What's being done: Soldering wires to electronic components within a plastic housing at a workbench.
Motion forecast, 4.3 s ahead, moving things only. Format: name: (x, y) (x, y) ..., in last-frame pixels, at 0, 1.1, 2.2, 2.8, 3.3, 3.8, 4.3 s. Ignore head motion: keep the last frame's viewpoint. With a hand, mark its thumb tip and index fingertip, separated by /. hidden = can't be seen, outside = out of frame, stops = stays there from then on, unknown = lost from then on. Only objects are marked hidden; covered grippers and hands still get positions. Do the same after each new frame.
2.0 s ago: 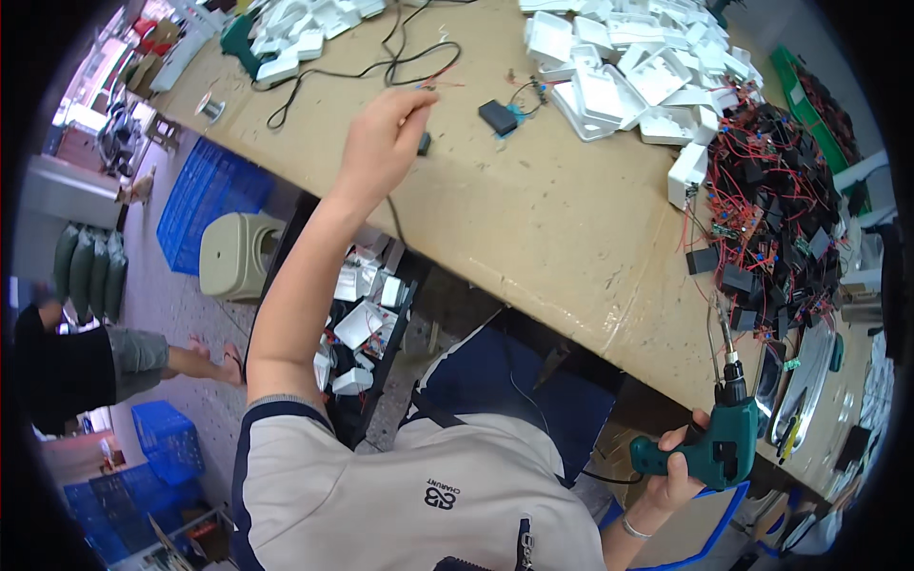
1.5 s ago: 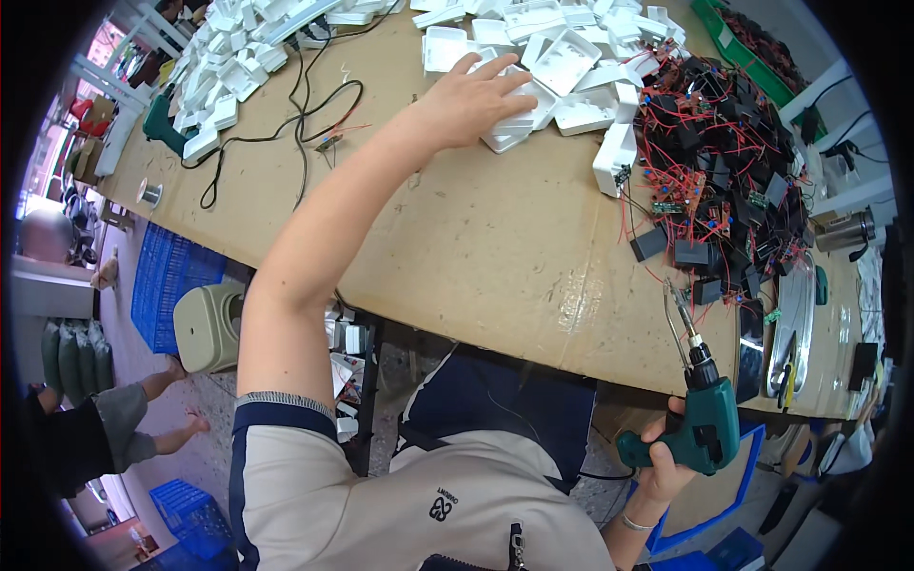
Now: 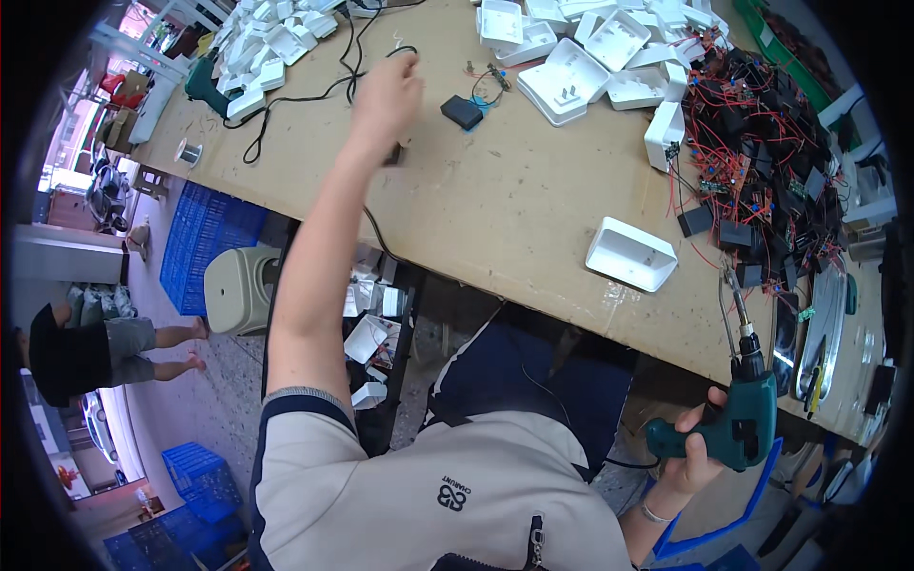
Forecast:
green soldering gun: (743, 418) (765, 352) (685, 327) (711, 315) (731, 426) (672, 443) (674, 432)
black module with circuit board and red wires: (393, 153) hidden (500, 238) (494, 267) (497, 266) (498, 272) (502, 278)
left hand: (427, 75)/(421, 63) (482, 168)/(490, 151) (593, 317)/(601, 310) (615, 301)/(622, 294) (617, 264)/(620, 256) (623, 260)/(621, 254) (627, 261)/(624, 255)
right hand: (692, 436)/(732, 389) (725, 374)/(728, 336) (657, 372)/(644, 308) (683, 340)/(693, 285) (671, 438)/(717, 393) (608, 460)/(656, 417) (615, 443)/(639, 421)

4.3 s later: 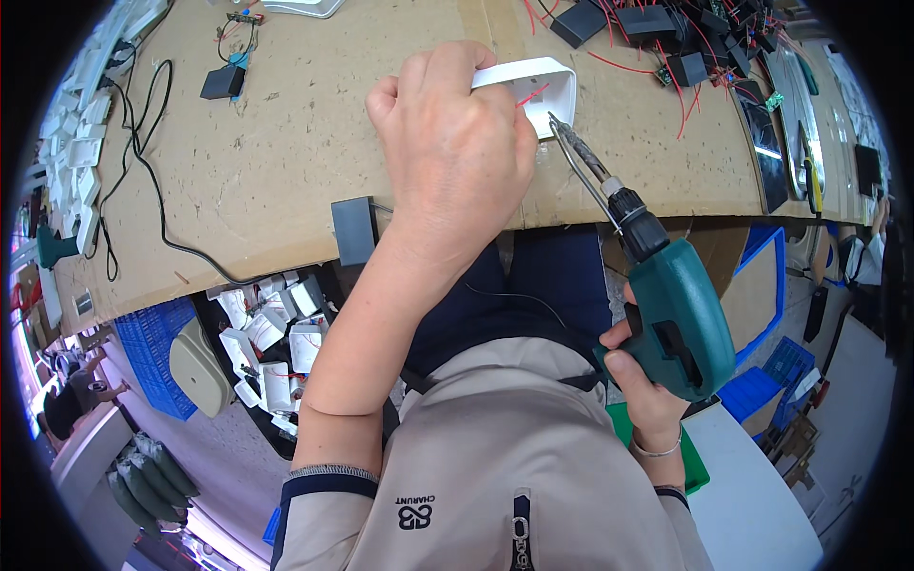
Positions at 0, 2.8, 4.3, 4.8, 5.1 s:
green soldering gun: (678, 314) (680, 270) (739, 314) stops
right hand: (607, 354)/(626, 315) (616, 323)/(644, 284) (659, 350)/(706, 274) (659, 348)/(706, 269) (658, 357)/(704, 276)

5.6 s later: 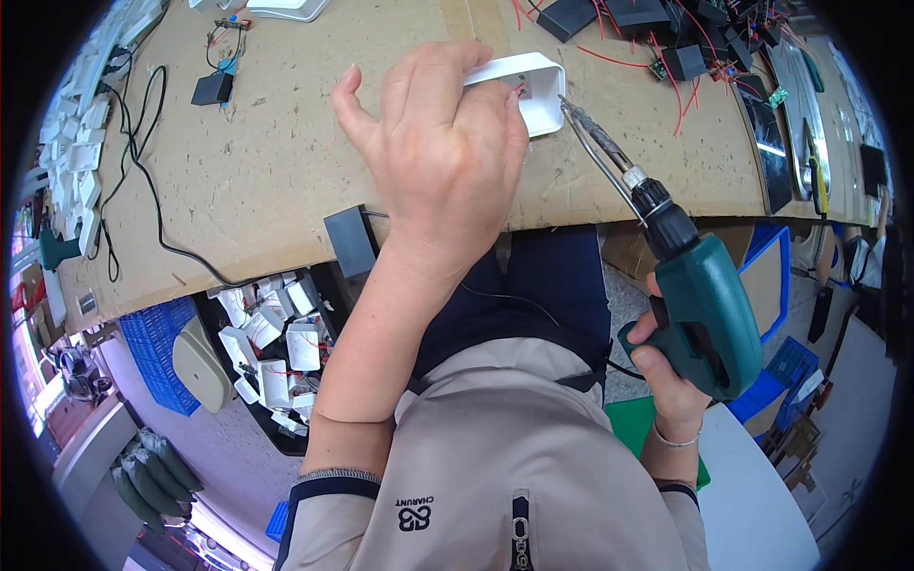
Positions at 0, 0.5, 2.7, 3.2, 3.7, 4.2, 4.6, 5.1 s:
green soldering gun: (706, 311) (699, 297) (701, 263) (706, 269) (700, 281) (744, 301) (766, 293) (764, 262)
white plastic housing: (521, 91) (527, 92) hidden (530, 90) (529, 92) (507, 81) (508, 73) (255, 355)
black module with circuit board and red wires: (350, 240) (358, 236) hidden (361, 236) (360, 237) (353, 234) (394, 204) hidden
right hand: (628, 361)/(674, 277) (627, 342)/(656, 282) (631, 318)/(677, 243) (631, 325)/(681, 248) (628, 333)/(668, 267) (665, 348)/(711, 260) (697, 329)/(751, 245) (693, 300)/(742, 214)

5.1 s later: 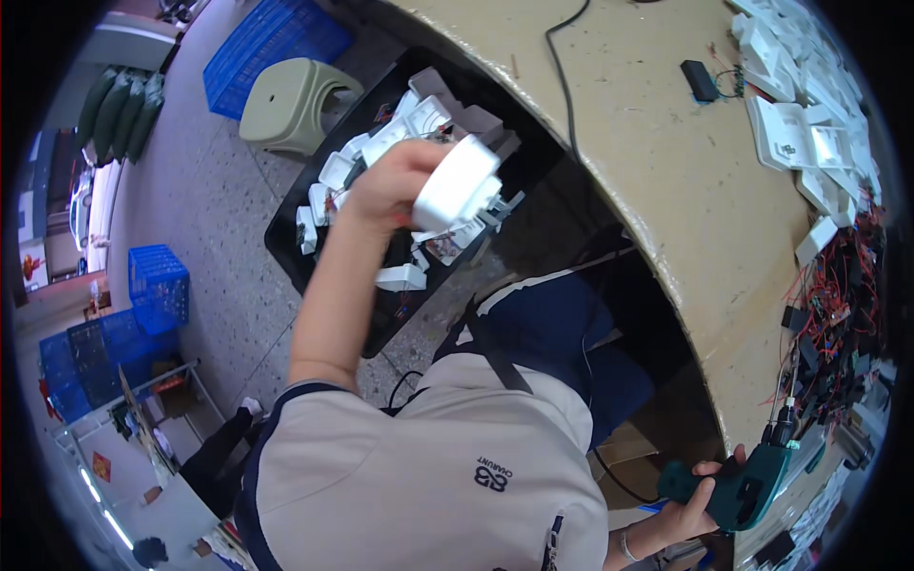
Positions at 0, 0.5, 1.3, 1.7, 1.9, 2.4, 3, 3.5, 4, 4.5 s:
white plastic housing: (457, 186) (366, 273) hidden hidden hidden hidden hidden hidden hidden hidden
white plastic housing: hidden (762, 41) (746, 26) (773, 221) (757, 272) (752, 283) (762, 288) stops
black module with circuit board and red wires: (700, 80) (700, 80) (700, 80) (700, 80) (700, 80) (700, 80) (664, 88) (594, 79) (595, 70) (616, 85)
left hand: (442, 189)/(474, 177) (393, 258)/(391, 250) (739, 34)/(734, 12) (769, 223)/(771, 179) (753, 243)/(757, 210) (732, 264)/(748, 231) (695, 86)/(701, 47) (690, 87)/(667, 26) (674, 74)/(670, 54) (680, 75)/(690, 78)

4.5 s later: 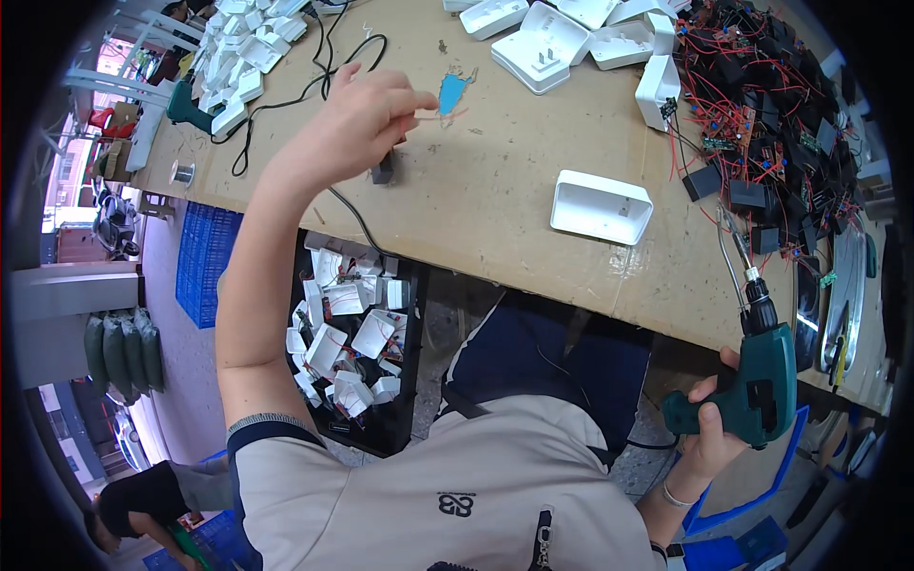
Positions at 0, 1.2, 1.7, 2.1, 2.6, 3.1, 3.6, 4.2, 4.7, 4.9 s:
green soldering gun: (761, 383) (712, 271) (707, 248) (767, 348) (719, 415) (705, 395) (704, 379) (708, 366) stops
white plastic housing: (601, 207) (601, 207) (601, 207) (601, 207) (619, 206) stops
black module with circuit board and red wires: (381, 168) (475, 223) (482, 227) (495, 233) stops
left hand: (401, 120)/(414, 111) (596, 251)/(602, 241) (611, 254)/(612, 248) (618, 272)/(621, 271) (607, 217)/(604, 213) stops
right hand: (708, 401)/(754, 349) (683, 298)/(691, 242) (678, 272)/(683, 228) (711, 377)/(746, 309) (655, 438)/(703, 383) (637, 426)/(684, 369) (639, 407)/(672, 364) (649, 401)/(687, 348) (652, 399)/(692, 350) (653, 398)/(696, 348)

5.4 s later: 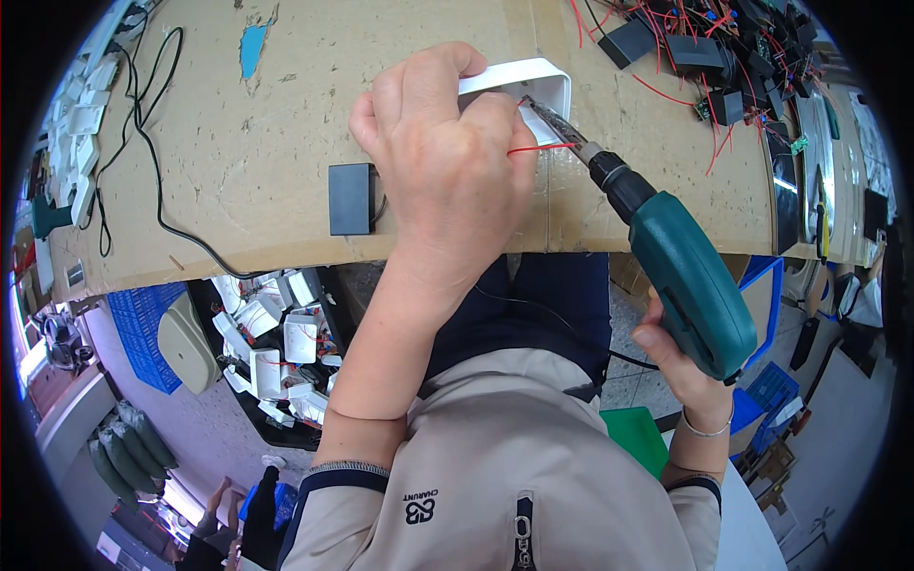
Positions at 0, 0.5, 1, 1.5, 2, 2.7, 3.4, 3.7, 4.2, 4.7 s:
green soldering gun: (690, 280) (695, 277) (694, 277) (696, 274) (697, 277) (691, 276) (720, 330) (749, 341) (751, 335) (756, 330)
white plastic housing: (521, 97) (521, 97) (522, 97) (522, 97) (522, 98) (519, 98) (518, 99) (511, 107) (490, 100) (490, 100)
right hand: (631, 337)/(670, 264) (635, 335)/(676, 259) (635, 335)/(678, 262) (637, 335)/(677, 262) (636, 337)/(680, 256) (630, 336)/(672, 258) (644, 373)/(688, 302) (668, 388)/(720, 299) (672, 382)/(727, 294) (680, 375)/(735, 287)

